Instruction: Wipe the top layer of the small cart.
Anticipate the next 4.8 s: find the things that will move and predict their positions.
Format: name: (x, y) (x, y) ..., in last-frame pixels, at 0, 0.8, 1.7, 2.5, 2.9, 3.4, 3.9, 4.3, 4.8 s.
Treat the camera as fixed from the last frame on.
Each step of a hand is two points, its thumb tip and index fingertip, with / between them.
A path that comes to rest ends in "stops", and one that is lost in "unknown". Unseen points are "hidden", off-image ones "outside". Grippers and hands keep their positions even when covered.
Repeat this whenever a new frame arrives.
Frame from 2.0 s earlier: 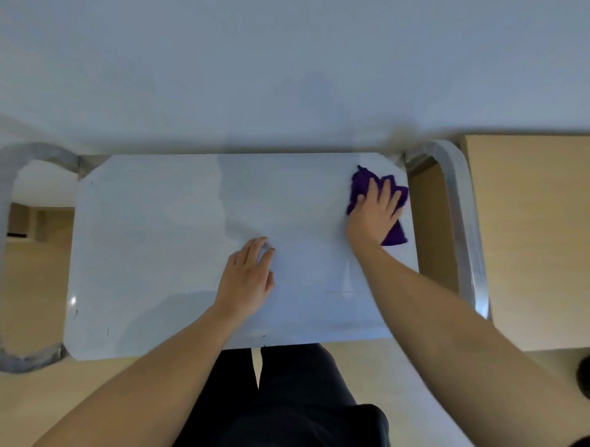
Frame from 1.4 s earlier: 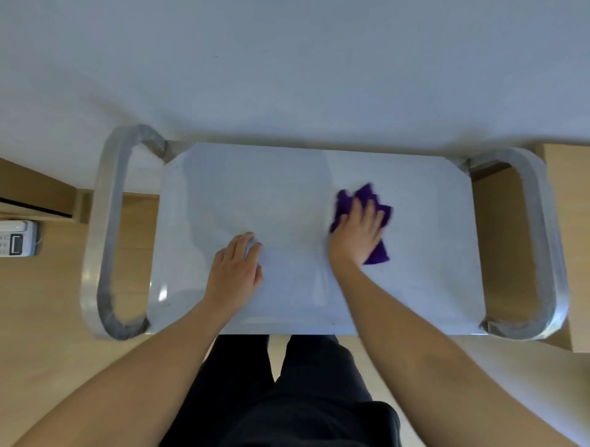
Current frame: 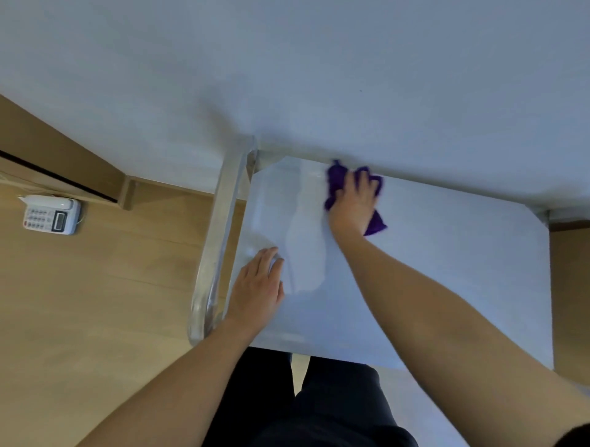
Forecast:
purple cleaning cloth: (355, 196) (275, 197) (294, 293) (336, 255) (416, 285) (465, 302) (471, 289) (425, 251) (450, 242)
left hand: (275, 287)/(277, 265) (277, 291)/(278, 266) (284, 366)/(270, 340) (266, 345)/(266, 320) (292, 336)/(294, 311) (361, 337)/(368, 314) (391, 329)/(395, 306) (385, 328)/(390, 303) (364, 316)/(366, 293)
right hand: (340, 194)/(351, 172) (265, 204)/(256, 182) (288, 309)/(270, 292) (324, 255)/(327, 234) (406, 288)/(407, 268) (457, 306)/(456, 285) (461, 295)/(461, 276) (415, 263)/(410, 242) (430, 243)/(435, 226)

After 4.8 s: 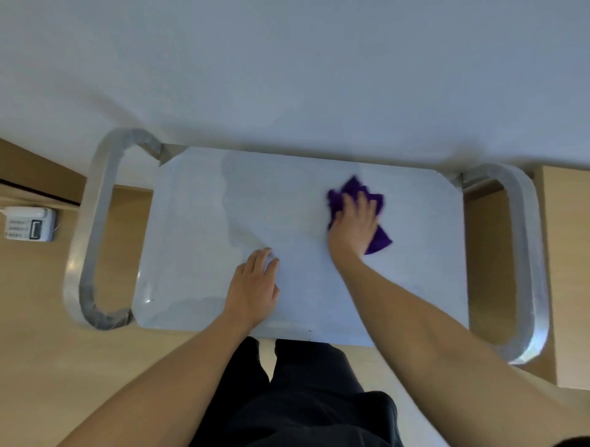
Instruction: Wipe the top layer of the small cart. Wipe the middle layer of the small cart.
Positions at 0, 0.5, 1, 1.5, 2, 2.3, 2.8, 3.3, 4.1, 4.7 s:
purple cleaning cloth: (358, 213) (320, 220) (253, 250) (244, 274) (230, 307) (208, 353) (185, 389) (207, 345) (209, 290) (212, 269)
left hand: (267, 289)/(271, 267) (190, 311)/(193, 287) (175, 307)/(182, 286) (182, 318)/(190, 299) (181, 339)/(189, 323) (165, 393)/(171, 379) (140, 409)/(149, 393) (172, 361)/(179, 347) (193, 306)/(198, 304) (188, 311)/(197, 307)
right hand: (338, 215)/(344, 198) (303, 219)/(313, 202) (237, 258)/(246, 235) (241, 285)/(247, 262) (230, 319)/(232, 292) (211, 365)/(211, 337) (184, 401)/(187, 373) (207, 353)/(209, 332) (201, 293)/(198, 277) (204, 272)/(202, 259)

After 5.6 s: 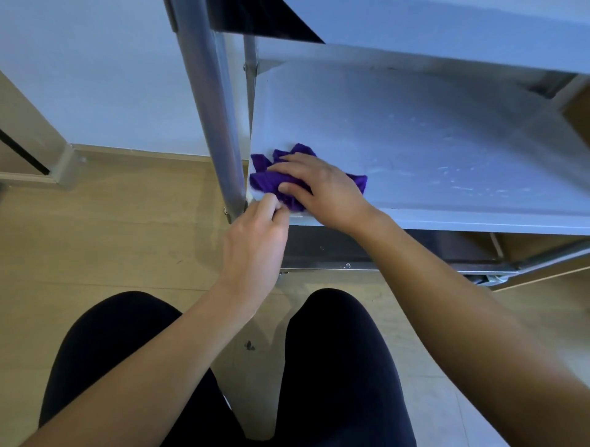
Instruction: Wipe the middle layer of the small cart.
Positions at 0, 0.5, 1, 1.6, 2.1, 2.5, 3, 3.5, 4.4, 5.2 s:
purple cleaning cloth: (295, 177) (318, 169) (322, 171) (318, 167) (298, 165) (297, 152) (276, 131) (282, 120) (293, 89) (286, 103)
left hand: (260, 228)/(276, 220) (275, 228)/(278, 214) (281, 228)/(278, 210) (280, 210)/(278, 212) (286, 210)/(282, 206) (283, 196)/(282, 196) (275, 193)/(276, 196) (275, 192)/(280, 192) (282, 184)/(286, 169) (287, 181)/(287, 167)
right hand: (283, 184)/(274, 166) (305, 168)/(299, 147) (309, 169)/(305, 149) (305, 168)/(296, 148) (289, 170)/(274, 152) (285, 150)/(273, 133) (264, 128)/(253, 113) (269, 117)/(261, 102) (278, 82)/(274, 70) (276, 100)/(269, 88)

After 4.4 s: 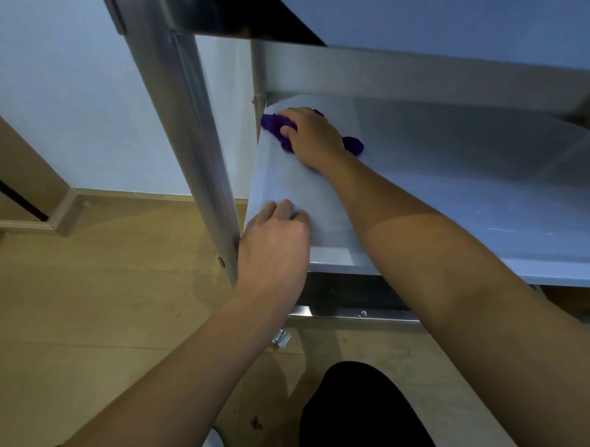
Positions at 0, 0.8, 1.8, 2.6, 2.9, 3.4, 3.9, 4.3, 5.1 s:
purple cleaning cloth: (302, 131) (296, 146) (322, 177) (382, 210) (341, 223) (338, 219) (399, 211) (383, 190) (342, 147)
left hand: (293, 240)/(297, 222) (299, 237)/(298, 219) (290, 258)/(294, 241) (311, 264)/(307, 260) (305, 266)/(296, 268) (284, 282)/(290, 271) (320, 264)/(318, 263) (326, 233)/(321, 230) (334, 194)/(330, 192)
right hand: (286, 124)/(282, 112) (285, 143)/(277, 131) (310, 176)/(302, 157) (364, 207)/(360, 184) (326, 226)/(320, 199) (324, 220)/(315, 196) (383, 205)/(379, 181) (371, 183)/(362, 167) (330, 144)/(325, 132)

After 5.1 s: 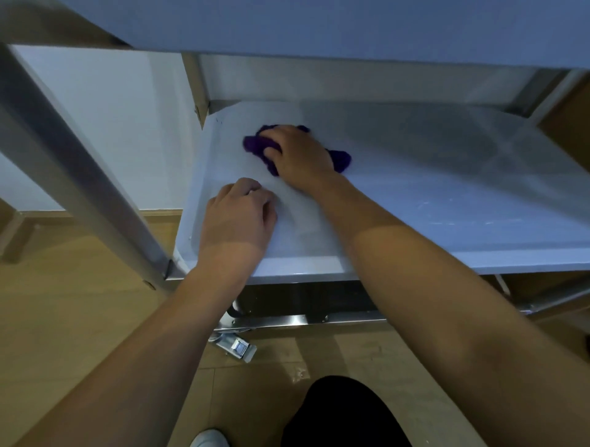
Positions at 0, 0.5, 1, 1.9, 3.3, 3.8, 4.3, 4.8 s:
purple cleaning cloth: (286, 149) (299, 127) (299, 120) (312, 212) (486, 206) (466, 205) (460, 211) (555, 218)
left hand: (271, 198)/(270, 196) (270, 197)/(268, 192) (270, 202)/(267, 197) (257, 195)/(261, 195) (392, 233)/(392, 222) (391, 231)/(391, 222) (394, 234)/(393, 222) (447, 234)/(445, 223)
right hand: (272, 147)/(267, 135) (281, 121)/(283, 113) (280, 112)/(283, 106) (294, 219)/(289, 194) (473, 202)/(473, 179) (458, 202)/(453, 179) (451, 209)/(448, 187) (545, 211)/(543, 191)

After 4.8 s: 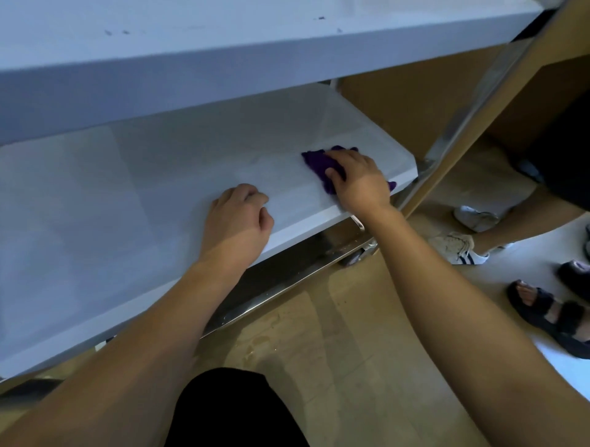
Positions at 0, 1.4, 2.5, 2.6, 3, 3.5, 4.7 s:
purple cleaning cloth: (340, 170) (332, 153) (281, 163) (264, 167) (272, 170) (198, 185) (204, 144)
left hand: (260, 210)/(261, 199) (263, 207)/(262, 196) (150, 245)/(154, 233) (150, 247)/(152, 235) (146, 246)/(154, 233) (147, 246)/(152, 233) (141, 243)/(139, 235)
right hand: (330, 167)/(329, 150) (319, 145)/(318, 133) (269, 158)/(266, 141) (250, 163)/(247, 145) (260, 164)/(256, 148) (190, 186)/(178, 168) (191, 143)/(187, 129)

